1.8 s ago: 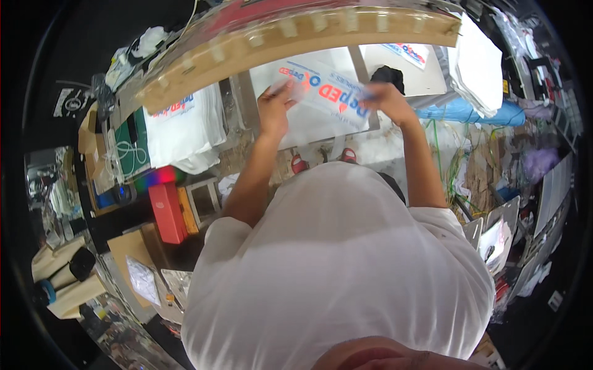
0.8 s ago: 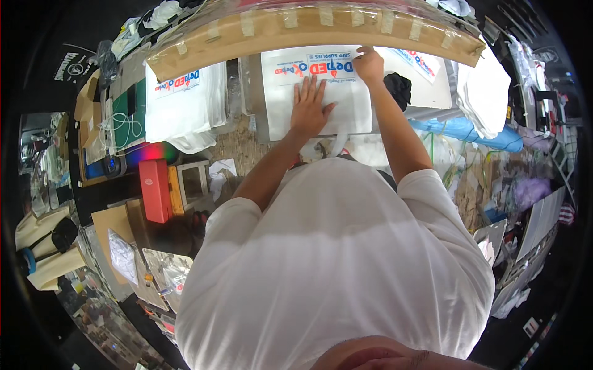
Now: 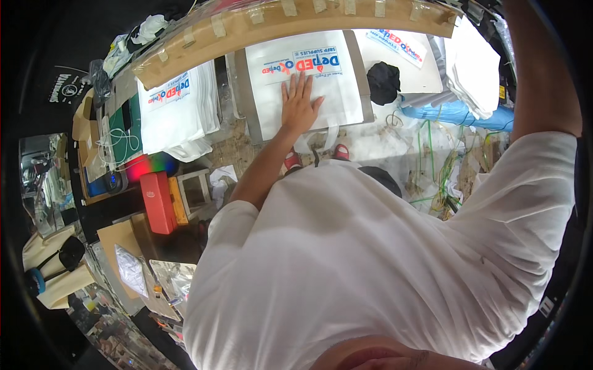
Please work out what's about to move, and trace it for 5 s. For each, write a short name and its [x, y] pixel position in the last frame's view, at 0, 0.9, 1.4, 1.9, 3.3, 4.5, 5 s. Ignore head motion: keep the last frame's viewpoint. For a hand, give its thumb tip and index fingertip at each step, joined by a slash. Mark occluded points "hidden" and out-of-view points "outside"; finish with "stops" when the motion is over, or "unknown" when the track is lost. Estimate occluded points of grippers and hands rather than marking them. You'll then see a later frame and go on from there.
black cloth: [383, 82] [383, 82] [383, 82] [383, 82] [383, 88] [387, 158] [407, 170]
red heat press upper platen: [287, 7] [291, 7] [290, 16] [320, 51] [320, 64] [328, 87] [328, 87]
left hand: [322, 98]/[310, 76] [326, 94]/[312, 73] [328, 93]/[312, 73] [318, 135]/[331, 112] [312, 102]/[304, 89] [401, 143]/[395, 137] [411, 165]/[411, 159]
right hand: [471, 12]/[475, 20] [418, 9]/[421, 14] [366, 5]/[376, 9] [301, 125]/[305, 118] [370, 99]/[371, 89] [394, 191]/[405, 188] [378, 184]/[404, 175]

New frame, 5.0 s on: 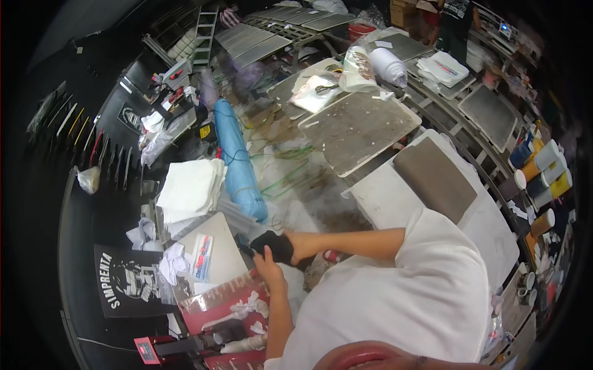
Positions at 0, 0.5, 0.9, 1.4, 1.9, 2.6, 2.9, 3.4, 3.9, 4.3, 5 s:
black cloth: [272, 247] [284, 261] [295, 270] [354, 218] [270, 340] [267, 338] [266, 337] [260, 342] [234, 327] [418, 86] [300, 326]
red heat press upper platen: [232, 328] [232, 328] [232, 328] [232, 328] [235, 325] [235, 325] [235, 325] [240, 333] [244, 335] [229, 333] [215, 346]
left hand: [267, 247]/[266, 244] [293, 267]/[273, 255] [294, 276]/[280, 267] [226, 327]/[224, 326] [232, 313]/[228, 313] [232, 328]/[227, 328] [233, 331]/[227, 332] [223, 340]/[215, 340] [219, 354]/[211, 351] [209, 359]/[202, 353] outside
right hand: [294, 264]/[282, 240] [288, 264]/[284, 250] [289, 265]/[283, 265] [355, 230]/[354, 215] [284, 338]/[259, 337] [283, 340]/[256, 333] [280, 341]/[255, 333] [272, 347]/[251, 338] [242, 332]/[218, 311] [415, 80]/[423, 76] [312, 323]/[292, 328]

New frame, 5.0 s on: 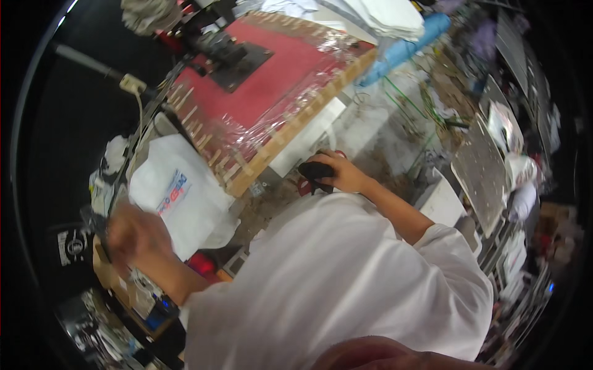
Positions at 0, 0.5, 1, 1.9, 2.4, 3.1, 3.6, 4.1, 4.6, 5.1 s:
black cloth: [317, 173] [277, 151] [247, 135] [232, 106] [233, 110] [235, 117] [231, 116] [240, 129] [232, 119] [277, 86]
left hand: [122, 286]/[153, 241] [300, 225]/[300, 224] [352, 220]/[351, 220] [353, 206]/[347, 208] [360, 203]/[359, 202] [368, 211]/[371, 210] [369, 214]/[371, 212] [370, 214]/[376, 214] [369, 211]/[371, 212] [365, 226]/[363, 223]
right hand: [319, 184]/[306, 163] [278, 119]/[268, 111] [256, 129]/[245, 125] [227, 114]/[219, 110] [230, 109]/[227, 104] [227, 126]/[222, 126] [225, 126]/[219, 126] [230, 130]/[224, 131] [225, 122]/[220, 122] [276, 94]/[269, 92]

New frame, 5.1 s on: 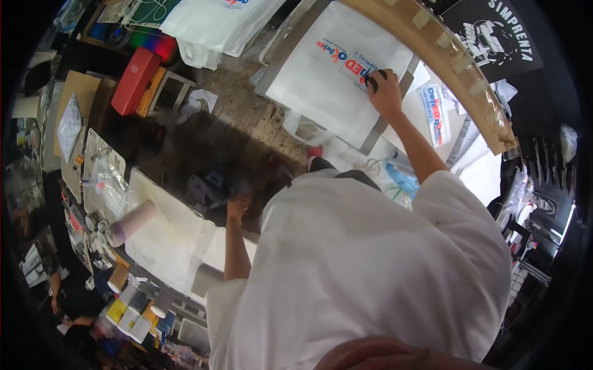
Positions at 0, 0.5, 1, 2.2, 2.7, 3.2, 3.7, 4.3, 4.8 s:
clear logo transfer film: [349, 63] [349, 63] [349, 63] [404, 180] hidden hidden hidden hidden hidden
white tote bag: [337, 76] [337, 76] [337, 76] [344, 84] [342, 84] [309, 65] outside outside outside
black cloth: [376, 80] [369, 69] [322, 34] [386, 205] [403, 129] [413, 123] stops
left hand: [246, 197]/[248, 194] [260, 99]/[259, 99] [302, 59]/[305, 53] [284, 89]/[274, 82] [279, 83]/[267, 84] [254, 81]/[254, 79] [170, 28]/[172, 30] [188, 32]/[184, 38] [190, 7]/[179, 6]
right hand: [367, 80]/[369, 73] [360, 66]/[362, 60] [320, 35]/[326, 25] [387, 185]/[386, 189] [407, 128]/[424, 130] [335, 101]/[343, 95] [258, 18]/[266, 14] [262, 17]/[272, 17] [242, 20]/[274, 24]

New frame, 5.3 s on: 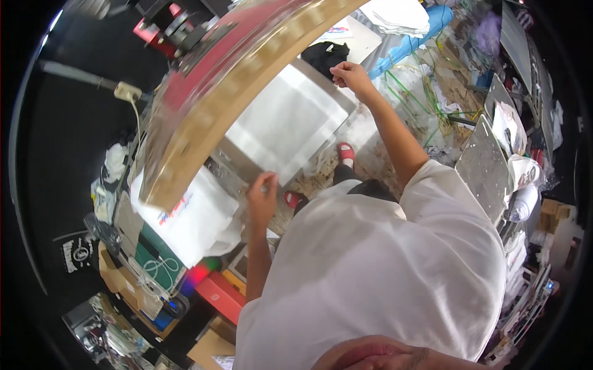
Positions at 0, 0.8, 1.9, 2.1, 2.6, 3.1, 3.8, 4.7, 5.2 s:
clear logo transfer film: [337, 30] [312, 36] [334, 80] [335, 92] [311, 113] [265, 110] stops
left hand: [274, 177]/[272, 173] [306, 156]/[288, 136] [302, 95]/[299, 88] [293, 121]/[287, 119] [276, 144]/[270, 143] [245, 139]/[240, 144] [299, 129]/[275, 120] [269, 173]/[265, 181] [270, 171]/[257, 174]
right hand: [330, 70]/[331, 74] [329, 35]/[341, 33] [369, 90]/[362, 84] [370, 77]/[364, 70] [349, 82]/[340, 81] [287, 86]/[289, 81] stops

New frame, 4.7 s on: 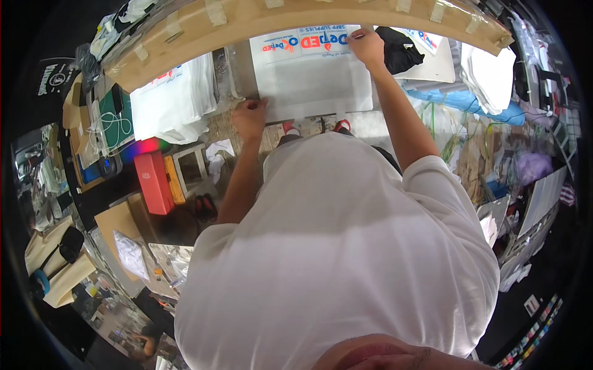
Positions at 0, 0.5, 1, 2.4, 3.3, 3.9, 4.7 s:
red heat press upper platen: [301, 7] [301, 7] [301, 7] outside outside stops
right hand: [347, 38]/[354, 36] [346, 38]/[353, 36] [347, 59]/[355, 44] unknown

